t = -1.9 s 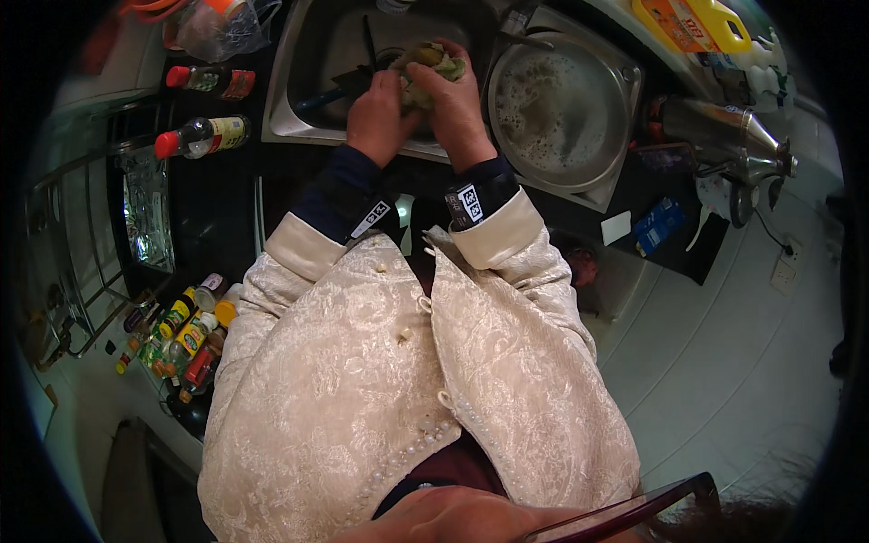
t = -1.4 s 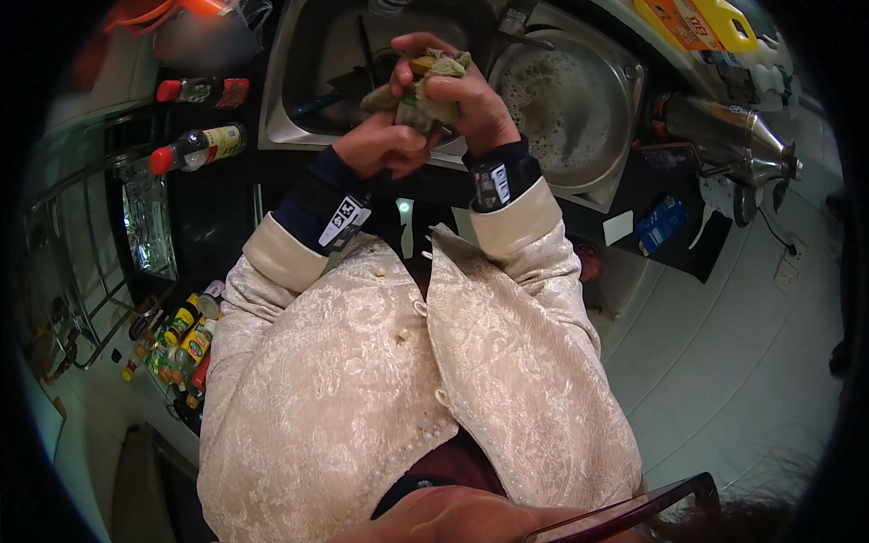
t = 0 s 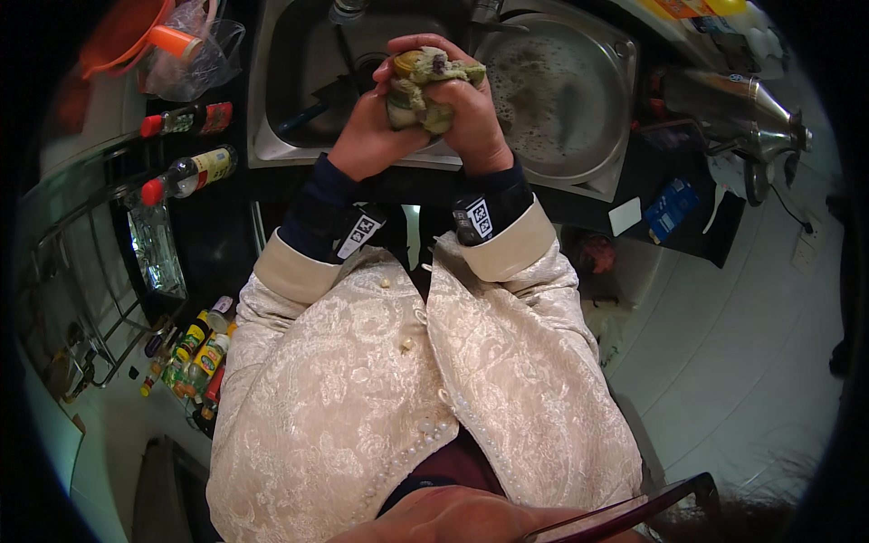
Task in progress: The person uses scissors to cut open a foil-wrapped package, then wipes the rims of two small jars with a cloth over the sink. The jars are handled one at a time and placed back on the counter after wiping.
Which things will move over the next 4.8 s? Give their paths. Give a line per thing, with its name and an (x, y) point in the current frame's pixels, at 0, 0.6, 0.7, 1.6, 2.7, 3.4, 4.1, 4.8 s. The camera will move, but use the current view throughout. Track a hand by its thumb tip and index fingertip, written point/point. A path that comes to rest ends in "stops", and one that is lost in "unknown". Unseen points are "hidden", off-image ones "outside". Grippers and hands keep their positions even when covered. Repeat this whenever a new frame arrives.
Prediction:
small glass spice jar with green label: (403, 106) (405, 102) (409, 104) (393, 82) (414, 95) (398, 103) (381, 98) (393, 116)
yellow jar lid: (406, 64) (406, 75) (410, 76) (391, 55) (407, 121) hidden hidden hidden
yellow-green dishcloth: (432, 87) (440, 90) (445, 94) (426, 59) (444, 59) (420, 64) (425, 90) (406, 78)
left hand: (424, 132)/(426, 95) (437, 130)/(428, 87) (433, 134)/(433, 98) (406, 105)/(410, 87) (400, 124)/(404, 95) (402, 126)/(388, 90) (364, 110)/(380, 105) (385, 139)/(389, 97)
right hand: (434, 88)/(397, 45) (436, 86)/(392, 61) (435, 82)/(393, 62) (409, 62)/(408, 43) (430, 68)/(425, 57) (408, 58)/(412, 48) (422, 74)/(413, 68) (396, 75)/(389, 82)

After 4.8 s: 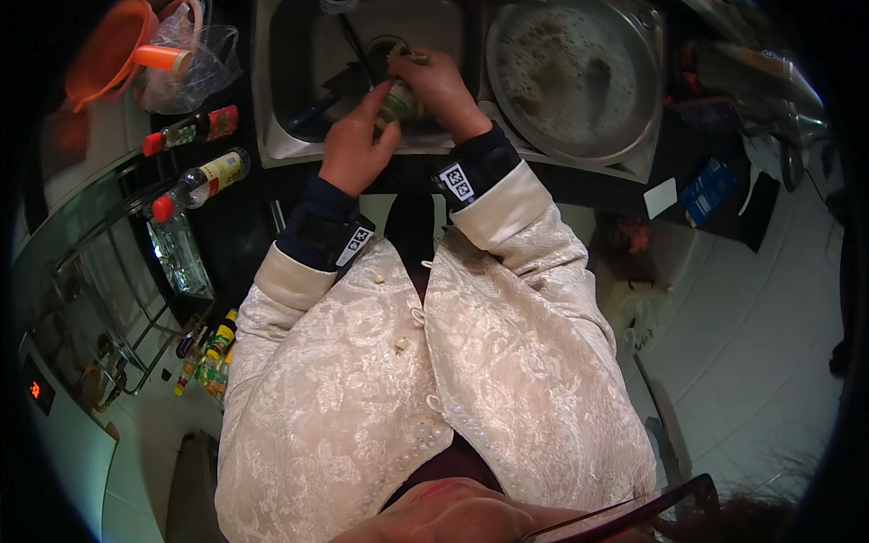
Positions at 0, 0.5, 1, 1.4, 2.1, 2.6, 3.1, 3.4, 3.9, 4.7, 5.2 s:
small glass spice jar with green label: (398, 100) (376, 104) (350, 107) (355, 109) (335, 109) (328, 100) (365, 138) (344, 121) (309, 73) (347, 106) (362, 97)
yellow jar lid: hidden (337, 118) hidden hidden hidden (305, 113) (308, 126) (311, 136) (297, 48) (343, 73) (354, 57)
yellow-green dishcloth: (407, 61) (411, 97) (374, 96) (389, 80) (363, 88) (359, 78) (392, 130) (380, 112) (357, 81) (354, 66) (353, 51)
left hand: (392, 125)/(391, 83) (365, 125)/(356, 93) (322, 98)/(341, 107) (322, 99)/(354, 101) (303, 110)/(335, 96) (344, 100)/(330, 96) (363, 155)/(367, 115) (339, 140)/(336, 88) (314, 81)/(315, 64) (360, 132)/(354, 82) (382, 120)/(389, 91)
right hand: (396, 60)/(391, 67) (407, 68)/(384, 75) (378, 86)/(349, 78) (378, 61)/(363, 56) (350, 71)/(339, 73) (338, 82)/(331, 78) (346, 121)/(348, 140) (341, 91)/(333, 104) (353, 51)/(340, 52) (329, 77)/(304, 59) (331, 68)/(303, 46)

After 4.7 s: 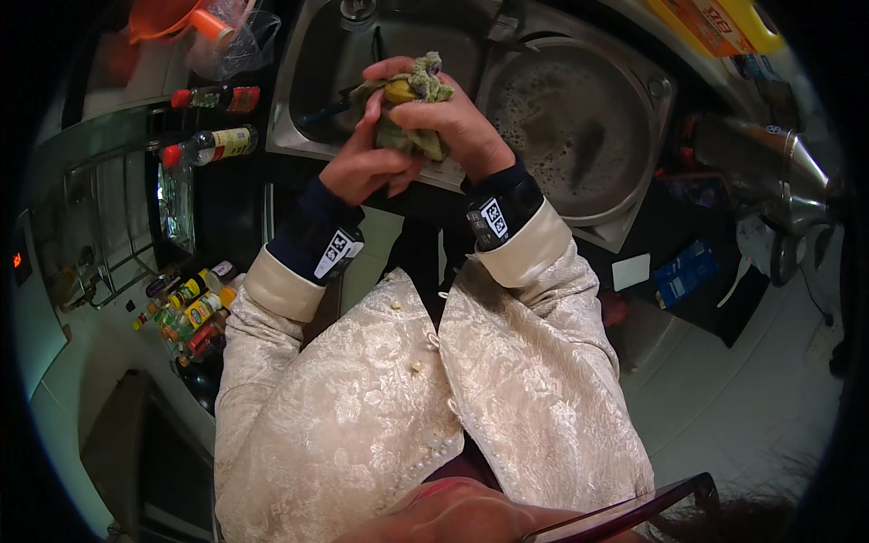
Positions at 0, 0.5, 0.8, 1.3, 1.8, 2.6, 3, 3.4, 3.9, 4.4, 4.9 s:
small glass spice jar with green label: (394, 128) (411, 124) (408, 106) (408, 110) (394, 90) (398, 99) (402, 107) (398, 119) (407, 121) (406, 127) (408, 113)
yellow jar lid: (399, 91) (415, 79) (418, 60) (412, 81) hidden hidden hidden hidden hidden hidden hidden
yellow-green dishcloth: (418, 106) (424, 94) (427, 76) (431, 79) (431, 68) (432, 87) (440, 103) (439, 105) (446, 115) (435, 102) (440, 103)
left hand: (401, 162)/(406, 99) (425, 157)/(438, 124) (434, 118)/(415, 77) (417, 131)/(432, 81) (388, 112)/(383, 74) (390, 121)/(384, 87) (392, 126)/(386, 93) (391, 140)/(385, 109) (395, 137)/(392, 106) (401, 150)/(400, 123) (400, 131)/(398, 93)
right hand: (392, 112)/(369, 76) (398, 107)/(372, 64) (386, 87)/(390, 50) (406, 87)/(384, 55) (404, 88)/(412, 58) (415, 96)/(416, 75) (417, 96)/(421, 86) (427, 124)/(420, 88) (428, 94)/(433, 95) (414, 122)/(414, 104) (419, 97)/(423, 92)

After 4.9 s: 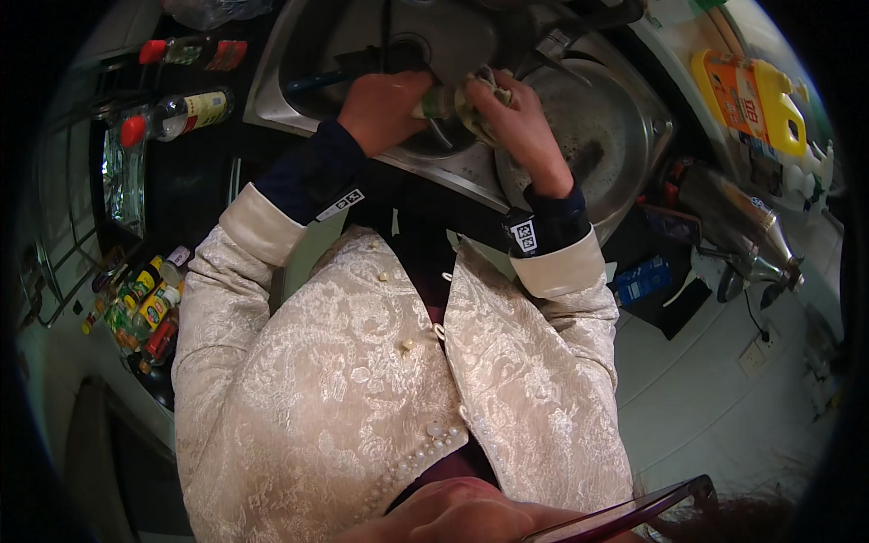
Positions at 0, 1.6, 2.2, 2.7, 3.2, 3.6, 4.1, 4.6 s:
small glass spice jar with green label: (434, 103) (423, 124) (413, 118) (415, 117) (415, 103) (408, 89) (434, 122) (444, 130)
yellow jar lid: hidden (448, 126) (444, 120) (441, 116) (435, 100) (431, 89) hidden hidden
yellow-green dishcloth: (481, 103) (474, 133) (450, 95) (462, 138) (453, 118) (467, 124) (486, 119) (505, 127)
left hand: (421, 120)/(430, 81) (439, 150)/(431, 106) (429, 123)/(424, 131) (419, 131)/(406, 111) (414, 106)/(402, 90) (413, 107)/(407, 80) (448, 150)/(449, 117) (464, 159)/(473, 122)
right hand: (464, 94)/(462, 87) (463, 98)/(444, 109) (446, 132)/(424, 94) (435, 119)/(439, 101) (433, 105)/(442, 98) (463, 91)/(461, 87) (464, 126)/(469, 118) (493, 145)/(489, 138)

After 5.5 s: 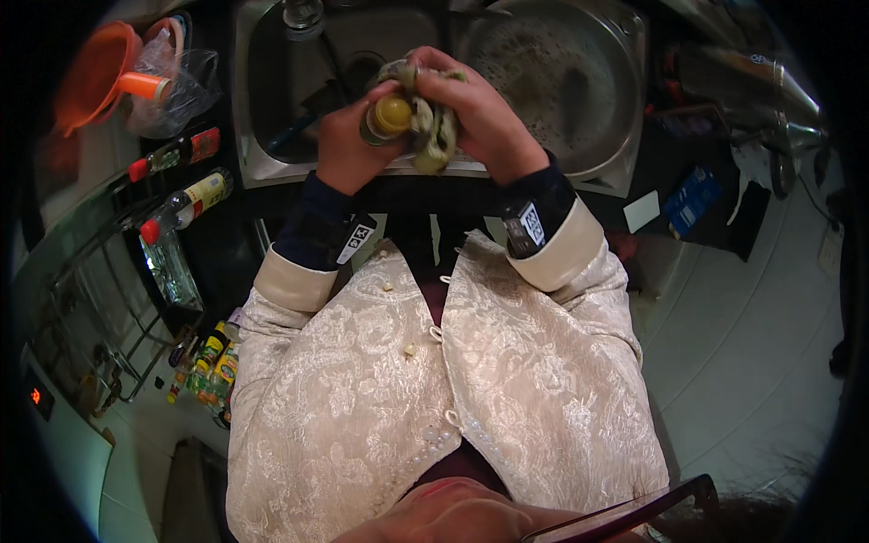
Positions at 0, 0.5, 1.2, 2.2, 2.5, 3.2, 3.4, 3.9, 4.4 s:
small glass spice jar with green label: (380, 125) (369, 117) (344, 124) (356, 102) (345, 126) (366, 114) (380, 113) (362, 131) (269, 179)
yellow jar lid: (392, 113) (382, 104) (334, 82) (353, 62) (343, 80) (364, 70) (383, 64) hidden hidden
yellow-green dishcloth: (430, 122) (421, 120) (416, 101) (419, 55) (387, 79) (404, 74) (424, 86) (422, 78) (427, 45)
left hand: (411, 133)/(400, 91) (402, 129)/(389, 84) (298, 112)/(370, 111) (339, 96)/(352, 78) (314, 121)/(347, 91) (316, 83)/(379, 86) (333, 82)/(414, 99) (315, 90)/(378, 97) (240, 147)/(280, 156)
right hand: (406, 74)/(401, 77) (397, 79)/(388, 83) (414, 61)/(402, 61) (362, 93)/(369, 92) (361, 112)/(369, 109) (379, 105)/(383, 99) (398, 91)/(404, 88) (402, 70)/(401, 72) (409, 55)/(413, 49)

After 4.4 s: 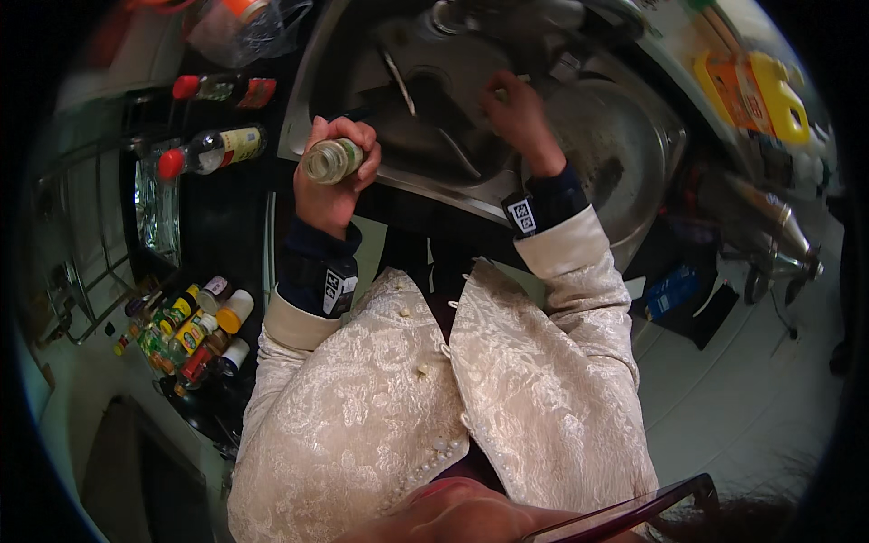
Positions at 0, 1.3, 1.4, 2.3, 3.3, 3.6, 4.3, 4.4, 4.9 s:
small glass spice jar with green label: (333, 160) (305, 126) (304, 128) (287, 114) (313, 200) (337, 118) (359, 121) (364, 124) (410, 188)
yellow jar lid: hidden hidden hidden hidden (427, 88) (430, 76) (406, 82) (407, 92) hidden
yellow-green dishcloth: (500, 92) hidden hidden (454, 74) (461, 113) (455, 118) (454, 92) (438, 100) (479, 167)
left hand: (314, 116)/(354, 143) (279, 105)/(311, 105) (280, 110)/(312, 105) (231, 143)/(326, 91) (362, 229)/(284, 160) (357, 155)/(327, 104) (361, 152)/(352, 107) (360, 155)/(356, 111) (416, 229)/(415, 125)
right hand: (481, 95)/(484, 91) (433, 61)/(420, 35) (436, 62)/(422, 38) (449, 80)/(450, 65) (426, 112)/(417, 73) (426, 107)/(416, 63) (412, 109)/(400, 64) (409, 119)/(386, 75) (441, 187)/(409, 163)

